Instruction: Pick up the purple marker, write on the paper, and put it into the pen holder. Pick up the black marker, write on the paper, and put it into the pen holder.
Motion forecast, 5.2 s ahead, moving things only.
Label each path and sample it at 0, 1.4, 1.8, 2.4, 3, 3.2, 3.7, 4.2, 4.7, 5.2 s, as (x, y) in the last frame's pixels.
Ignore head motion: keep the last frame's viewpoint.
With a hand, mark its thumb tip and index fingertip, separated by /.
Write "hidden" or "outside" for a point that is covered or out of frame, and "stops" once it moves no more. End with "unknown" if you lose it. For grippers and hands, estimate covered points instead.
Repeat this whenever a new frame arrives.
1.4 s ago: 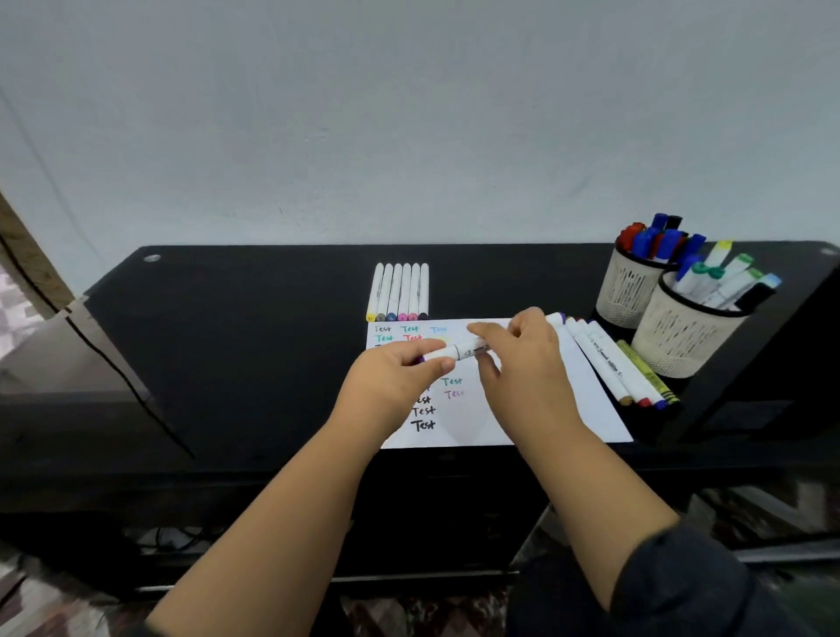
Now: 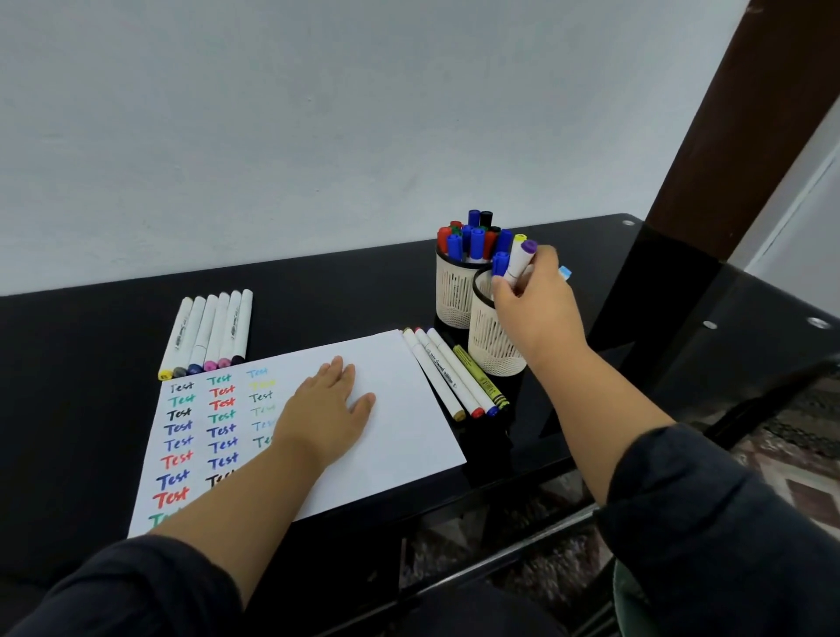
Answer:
white marker with purple end: (517, 267) (499, 281) stops
white marker with black end: (243, 327) (243, 327) (243, 327) (251, 324) (266, 314) (270, 350) (281, 405) (275, 407) (267, 411) (259, 410)
white cap of black marker: (247, 297) (247, 297) (247, 297) (255, 295) (253, 314) (236, 369) (221, 446) (239, 459) (235, 463) (228, 464)
left hand: (366, 387)/(347, 353) (265, 401)/(253, 368) (204, 423)/(196, 382) (203, 421)/(194, 379) (199, 423)/(188, 382) (202, 419)/(176, 372) (197, 457)/(196, 428) (218, 477)/(221, 472) (206, 481)/(216, 487) (190, 489)/(199, 501)
right hand: (497, 270)/(514, 259) (428, 332)/(419, 302) (342, 349)/(324, 326) (272, 335)/(229, 325) (258, 321)/(258, 311) (271, 347)/(271, 344) (287, 394)/(290, 389) (237, 397)/(236, 427) (233, 407)/(227, 435) (221, 409)/(212, 435)

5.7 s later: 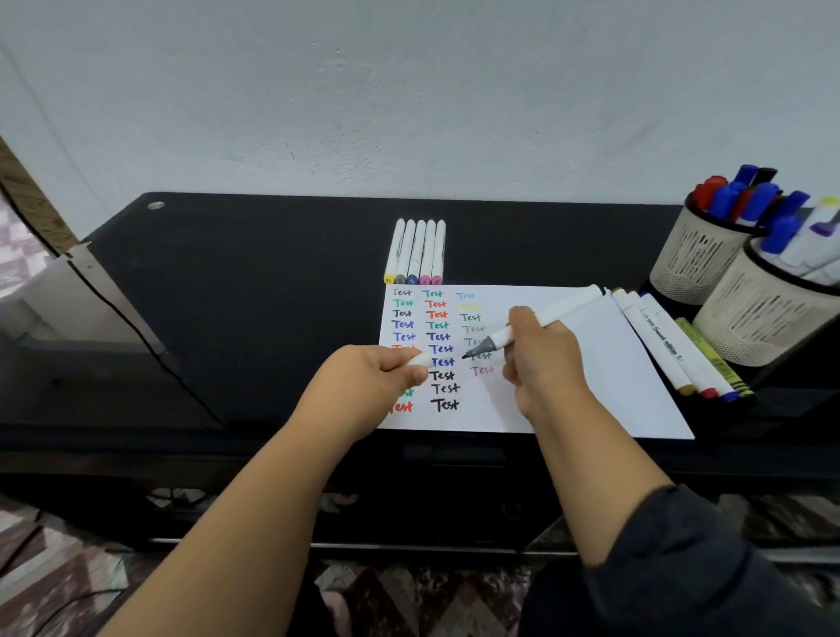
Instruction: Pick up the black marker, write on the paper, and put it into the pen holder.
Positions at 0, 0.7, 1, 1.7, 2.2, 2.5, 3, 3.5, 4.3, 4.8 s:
white marker with black end: (528, 324) (549, 346) (549, 347) (555, 347) (560, 347) (563, 345) (572, 344) (545, 343) (520, 337) (518, 332)
white cap of black marker: (419, 361) (425, 349) (428, 350) (433, 354) (434, 354) (432, 355) (439, 362) (460, 371) (450, 353) (453, 348)
left hand: (428, 364)/(422, 344) (432, 346)/(424, 331) (435, 347)/(427, 333) (437, 351)/(430, 333) (436, 352)/(430, 336) (436, 353)/(429, 337) (446, 361)/(442, 345) (468, 376)/(476, 356) (456, 357)/(462, 332) (457, 350)/(460, 325)
right hand: (513, 318)/(513, 328) (509, 339)/(541, 357) (508, 343)/(540, 355) (516, 344)/(546, 357) (522, 350)/(550, 358) (525, 348)/(550, 356) (531, 344)/(561, 354) (490, 329)/(529, 350) (483, 321)/(513, 344) (488, 313)/(487, 338)

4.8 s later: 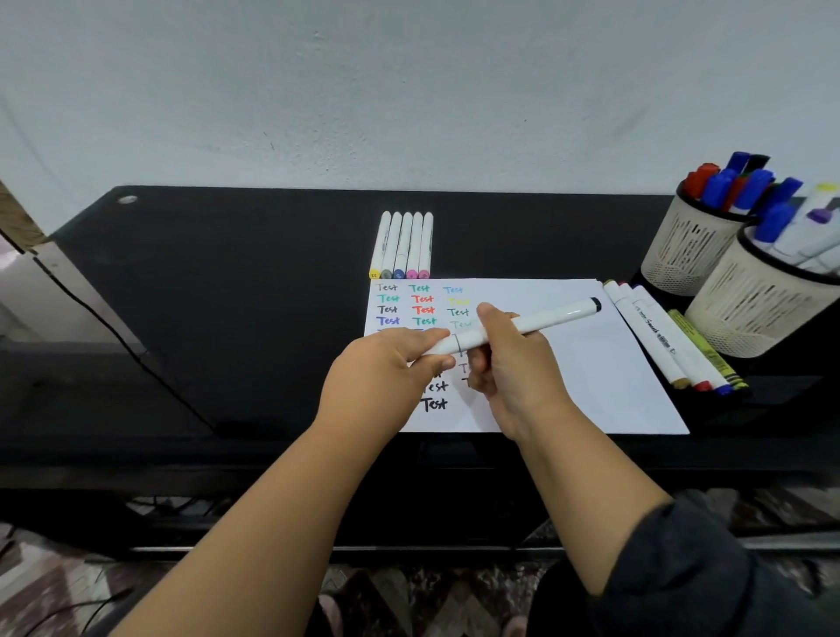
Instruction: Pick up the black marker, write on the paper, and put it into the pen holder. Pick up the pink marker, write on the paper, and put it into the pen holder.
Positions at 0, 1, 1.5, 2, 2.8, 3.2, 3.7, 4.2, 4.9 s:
white marker with black end: (509, 327) (709, 250) outside (811, 229) (814, 220) (812, 229) (810, 241) stops
white marker with pink end: (427, 244) (427, 244) (427, 244) (427, 244) (427, 244) (427, 244) (427, 244) (427, 244) (453, 239)
white cap of black marker: (441, 345) (678, 246) (834, 239) hidden hidden hidden hidden hidden hidden
white cap of pink marker: (428, 219) (428, 219) (428, 219) (428, 219) (428, 219) (428, 219) (428, 219) (428, 219) (449, 225)
left hand: (446, 348)/(448, 321) (543, 324)/(525, 292) (585, 336)/(560, 298) (581, 339)/(560, 303) (576, 343)/(554, 307) (513, 344)/(500, 314) (420, 335)/(413, 300) (417, 331)/(413, 292) (413, 333)/(409, 296)
right hand: (477, 308)/(477, 335) (692, 255)/(693, 222) outside (791, 229)/(796, 260) (799, 218)/(809, 183) (755, 201)/(750, 179) (568, 247)/(578, 229) (457, 253)/(427, 227) (464, 256)/(452, 241)

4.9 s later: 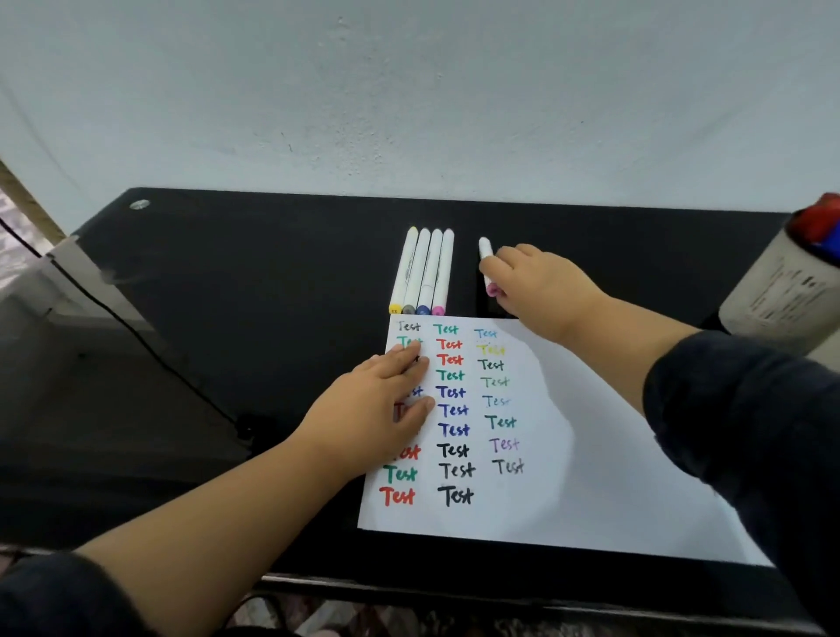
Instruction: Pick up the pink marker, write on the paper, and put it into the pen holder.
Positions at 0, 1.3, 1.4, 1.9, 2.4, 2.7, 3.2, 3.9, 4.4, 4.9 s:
white marker with pink end: (490, 267) (545, 412) (545, 416) (555, 422) (571, 424) (602, 415) (612, 442) (604, 447) (612, 449) (618, 450)
white cap of pink marker: (486, 246) (455, 422) (453, 430) (460, 434) (476, 428) (425, 412) (434, 413) (436, 415) (445, 419) (442, 420)
left hand: (437, 392)/(435, 341) (461, 462)/(459, 412) (461, 466)/(460, 412) (468, 469)/(473, 426) (476, 466)/(478, 427) (427, 454)/(434, 420) (443, 454)/(442, 411) (447, 457)/(446, 414) (449, 458)/(445, 411) (451, 460)/(449, 416)
right hand: (502, 291)/(488, 272) (527, 395)/(522, 424) (516, 399)/(512, 424) (503, 417)/(508, 450) (519, 412)/(526, 447) (551, 396)/(565, 438) (553, 436)/(599, 478) (541, 444)/(588, 481) (555, 444)/(599, 484) (568, 453)/(612, 486)

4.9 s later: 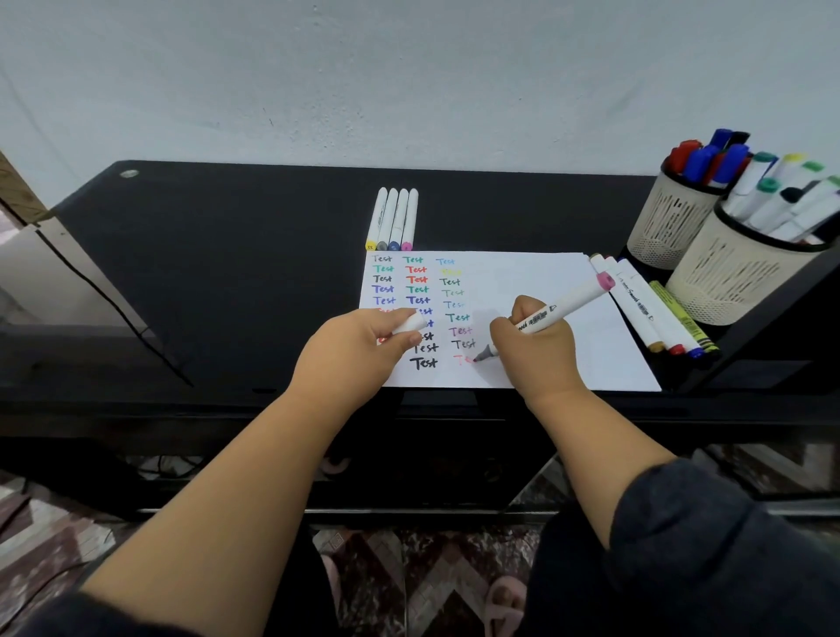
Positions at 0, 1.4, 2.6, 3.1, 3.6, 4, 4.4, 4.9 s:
white marker with pink end: (539, 318) (532, 310) (508, 289) (509, 270) (758, 201) (830, 206) (807, 182) (769, 192)
white cap of pink marker: (411, 323) (443, 343) (432, 319) (443, 292) (724, 178) (782, 207) hidden hidden
left hand: (417, 324)/(415, 301) (457, 353)/(469, 335) (438, 323)/(447, 305) (449, 290)/(451, 263) (561, 283)/(541, 244) (563, 304)/(546, 271) stops
right hand: (504, 323)/(530, 330) (480, 299)/(514, 319) (483, 264)/(484, 292) (503, 290)/(501, 264) (733, 191)/(734, 173) (787, 195)/(799, 202) (769, 192)/(783, 180) (749, 193)/(753, 202)

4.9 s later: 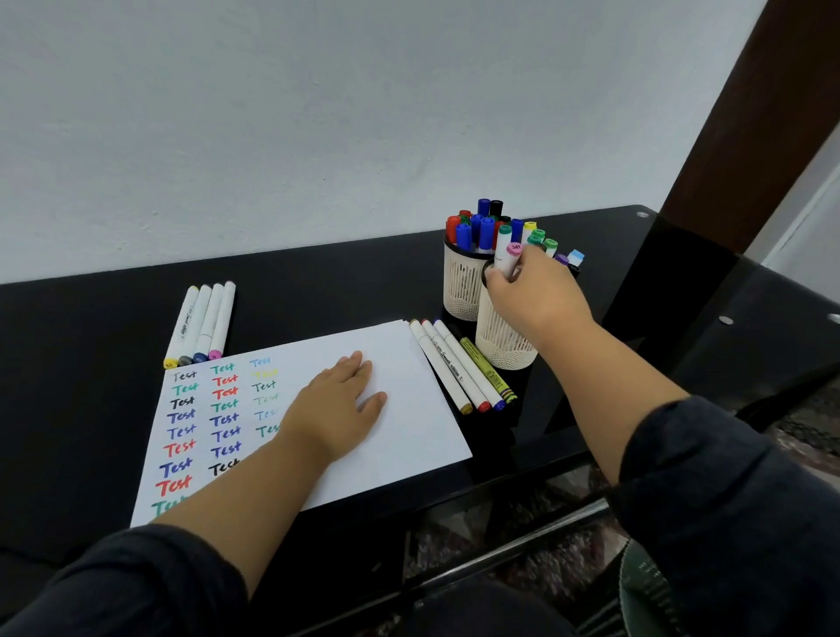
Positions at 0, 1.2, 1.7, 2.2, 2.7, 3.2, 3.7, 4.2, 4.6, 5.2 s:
white marker with pink end: (508, 263) (513, 280) stops
white marker with bright pink end: (223, 320) (223, 320) (223, 320) (227, 317) (257, 309) (285, 341) (260, 404) (267, 413) (271, 407) (277, 409)
left hand: (380, 385)/(366, 351) (304, 398)/(293, 364) (204, 421)/(202, 376) (201, 421)/(201, 374) (200, 426)/(200, 381) (196, 423)/(186, 380) (178, 470)/(179, 435) (195, 482)/(204, 463) (193, 482)/(203, 497) (198, 489)/(207, 507)
right hand: (496, 264)/(505, 268) (383, 289)/(393, 271) (251, 319)/(251, 299) (245, 344)/(200, 325) (247, 319)/(234, 303) (291, 335)/(287, 332) (247, 387)/(235, 408) (215, 411)/(210, 433) (218, 411)/(216, 439) (221, 414)/(225, 446)

